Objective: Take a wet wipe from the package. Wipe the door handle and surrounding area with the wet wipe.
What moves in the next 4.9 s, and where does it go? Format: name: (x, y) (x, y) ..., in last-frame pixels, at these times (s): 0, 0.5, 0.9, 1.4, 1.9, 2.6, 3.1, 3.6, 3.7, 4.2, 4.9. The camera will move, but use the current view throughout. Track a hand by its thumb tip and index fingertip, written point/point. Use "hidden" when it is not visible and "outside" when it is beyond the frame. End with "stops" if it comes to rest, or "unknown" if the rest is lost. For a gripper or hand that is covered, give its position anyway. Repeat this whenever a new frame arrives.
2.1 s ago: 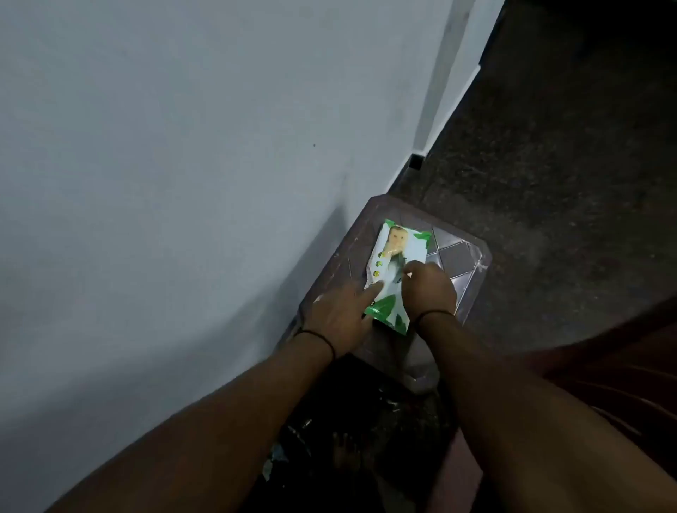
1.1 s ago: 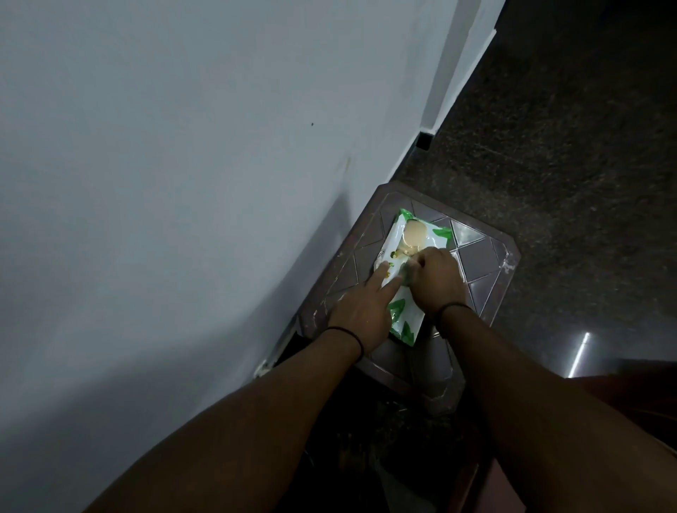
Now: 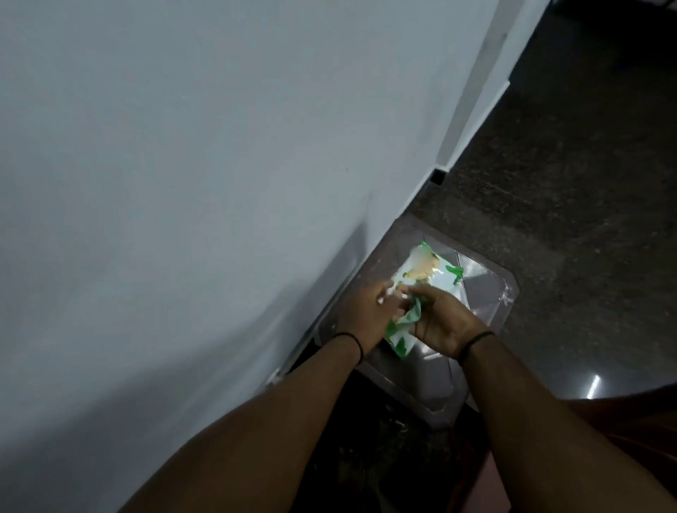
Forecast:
green wet wipe: (409, 313) (178, 406) hidden hidden hidden outside outside outside outside hidden hidden
left hand: (397, 298)/(397, 285) (159, 413)/(161, 417) unknown
right hand: (404, 290)/(393, 291) (178, 350)/(166, 389) unknown

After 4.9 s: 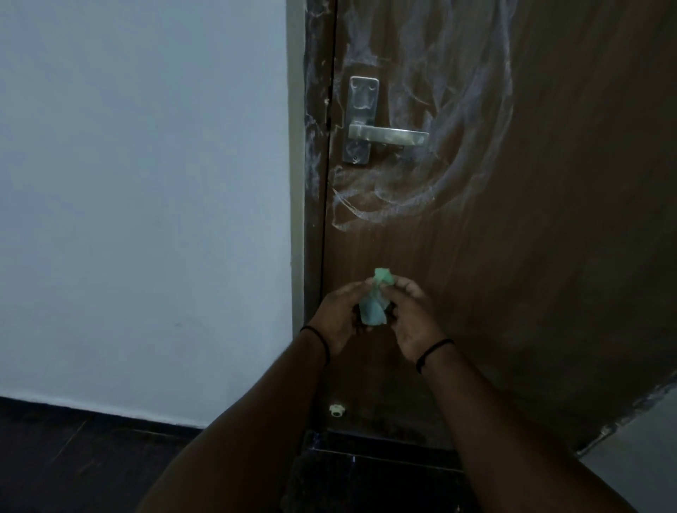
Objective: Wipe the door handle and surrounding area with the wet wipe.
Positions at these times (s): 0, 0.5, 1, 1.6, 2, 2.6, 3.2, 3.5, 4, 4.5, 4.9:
green wet wipe: (374, 300) (370, 204) (390, 148) (360, 80) (354, 84) (369, 82) (358, 85) (355, 91) (361, 105) (369, 79) (375, 90)
left hand: (369, 285)/(378, 290) (352, 205)/(353, 196) (386, 152)/(374, 147) (323, 121)/(333, 115) (330, 125)/(337, 121) (333, 116)/(346, 113) (334, 102)/(349, 99) (323, 112)/(342, 109) (331, 117)/(348, 121) (332, 106)/(346, 110) (344, 99)/(354, 88)
right hand: (382, 286)/(381, 278) (366, 215)/(367, 195) (387, 144)/(394, 124) (366, 82)/(362, 85) (372, 78)/(361, 87) (387, 75)/(375, 86) (380, 86)/(368, 92) (369, 89)/(357, 98) (368, 105)/(361, 109) (385, 71)/(367, 71) (385, 90)/(377, 89)

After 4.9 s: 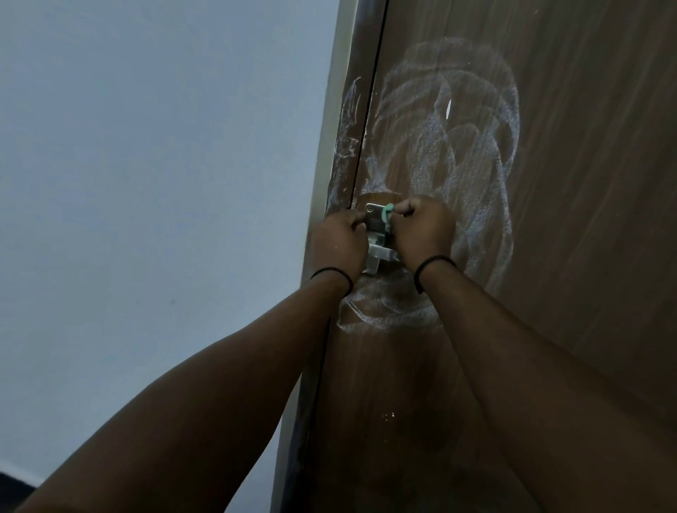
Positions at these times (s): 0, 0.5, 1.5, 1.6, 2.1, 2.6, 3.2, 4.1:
green wet wipe: (387, 216) (369, 207) hidden hidden (358, 224) (357, 228) (359, 229) (384, 202)
left hand: (359, 221)/(368, 213) (348, 221)/(364, 220) (353, 233)/(360, 235) (353, 225)/(361, 227) (356, 225)/(361, 232) (351, 230)/(355, 238) (357, 225)/(356, 236) (358, 205)/(365, 187)
right hand: (396, 216)/(389, 216) (383, 206)/(371, 209) (358, 214)/(354, 216) (361, 208)/(356, 210) (405, 209)/(394, 215) (408, 221)/(398, 221) (395, 234)/(387, 238) (386, 202)/(388, 212)

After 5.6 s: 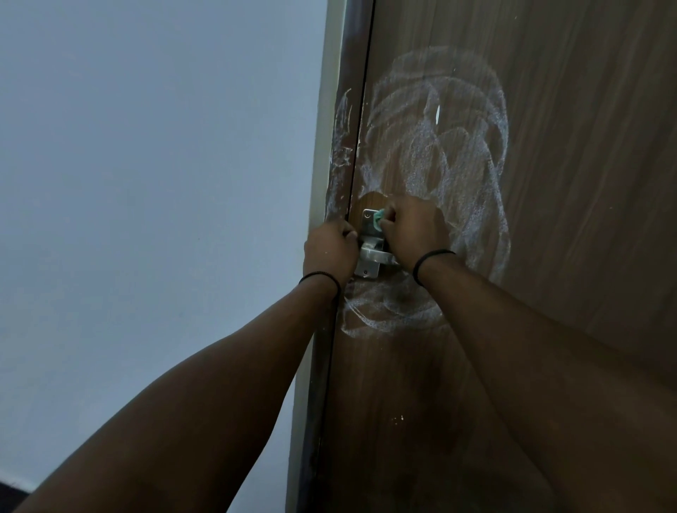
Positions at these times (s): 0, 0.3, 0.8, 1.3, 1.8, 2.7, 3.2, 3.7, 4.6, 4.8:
green wet wipe: (379, 219) (369, 226) (366, 241) (363, 244) (362, 248) (361, 251) (369, 253) hidden hidden (402, 262)
left hand: (347, 230)/(355, 235) (342, 228)/(351, 238) (355, 239)/(362, 243) (356, 240)/(362, 243) (336, 241)/(348, 240) (349, 252)/(360, 255) (362, 248)/(363, 250) (359, 250)/(360, 254) (365, 253)/(366, 253) (365, 248)/(367, 249)
right hand: (386, 220)/(387, 225) (374, 226)/(376, 233) (372, 239)/(367, 243) (373, 241)/(367, 244) (379, 242)/(367, 243) (372, 256)/(371, 261) (383, 262)/(380, 269) (384, 257)/(376, 267) (393, 256)/(386, 267) (411, 264)/(406, 268)

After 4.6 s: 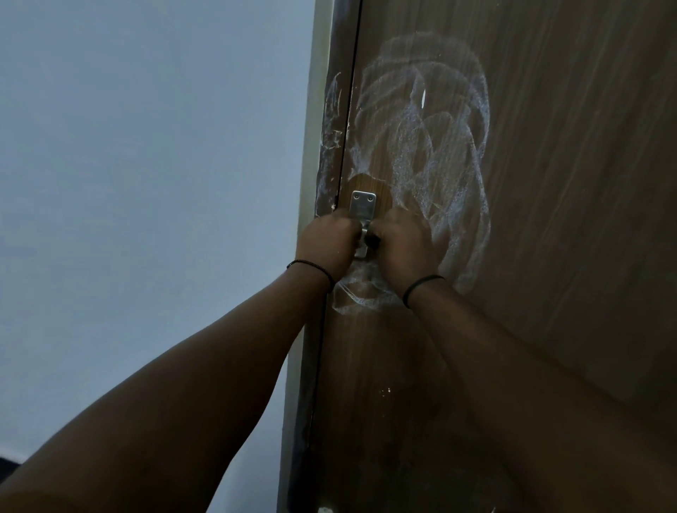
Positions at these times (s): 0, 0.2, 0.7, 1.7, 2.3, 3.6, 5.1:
green wet wipe: hidden (389, 242) (386, 248) (388, 240) hidden (375, 250) hidden
left hand: (354, 233)/(355, 233) (354, 228)/(356, 230) (352, 238)/(355, 237) (356, 235)/(355, 235) (355, 233)/(357, 233) (357, 234)/(356, 237) (345, 245)/(350, 241)
right hand: (380, 235)/(374, 246) (397, 244)/(392, 247) (393, 247)/(389, 251) (395, 238)/(388, 245) (374, 224)/(363, 229) (387, 248)/(373, 243) (358, 239)/(363, 254)

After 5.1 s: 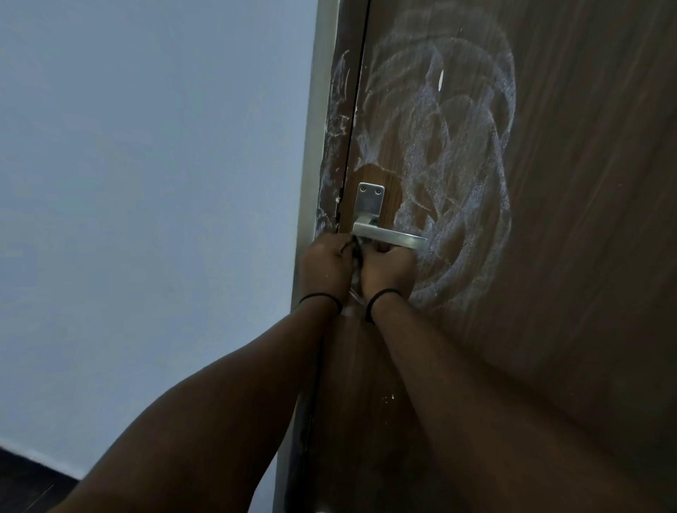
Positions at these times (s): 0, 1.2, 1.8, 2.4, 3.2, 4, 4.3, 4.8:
green wet wipe: hidden hidden hidden (380, 224) hidden (365, 252) (344, 246) (350, 223)
left hand: (349, 242)/(355, 237) (357, 247)/(364, 254) (363, 243)/(368, 249) (364, 250)/(369, 242) (363, 254)/(368, 253) (357, 257)/(361, 258) (341, 247)/(339, 244) (344, 229)/(349, 219)
right hand: (364, 236)/(368, 251) (371, 242)/(376, 242) (380, 243)/(383, 242) (379, 244)/(384, 234) (374, 243)/(371, 254) (370, 260)/(366, 260) (341, 265)/(336, 256) (363, 262)/(358, 261)

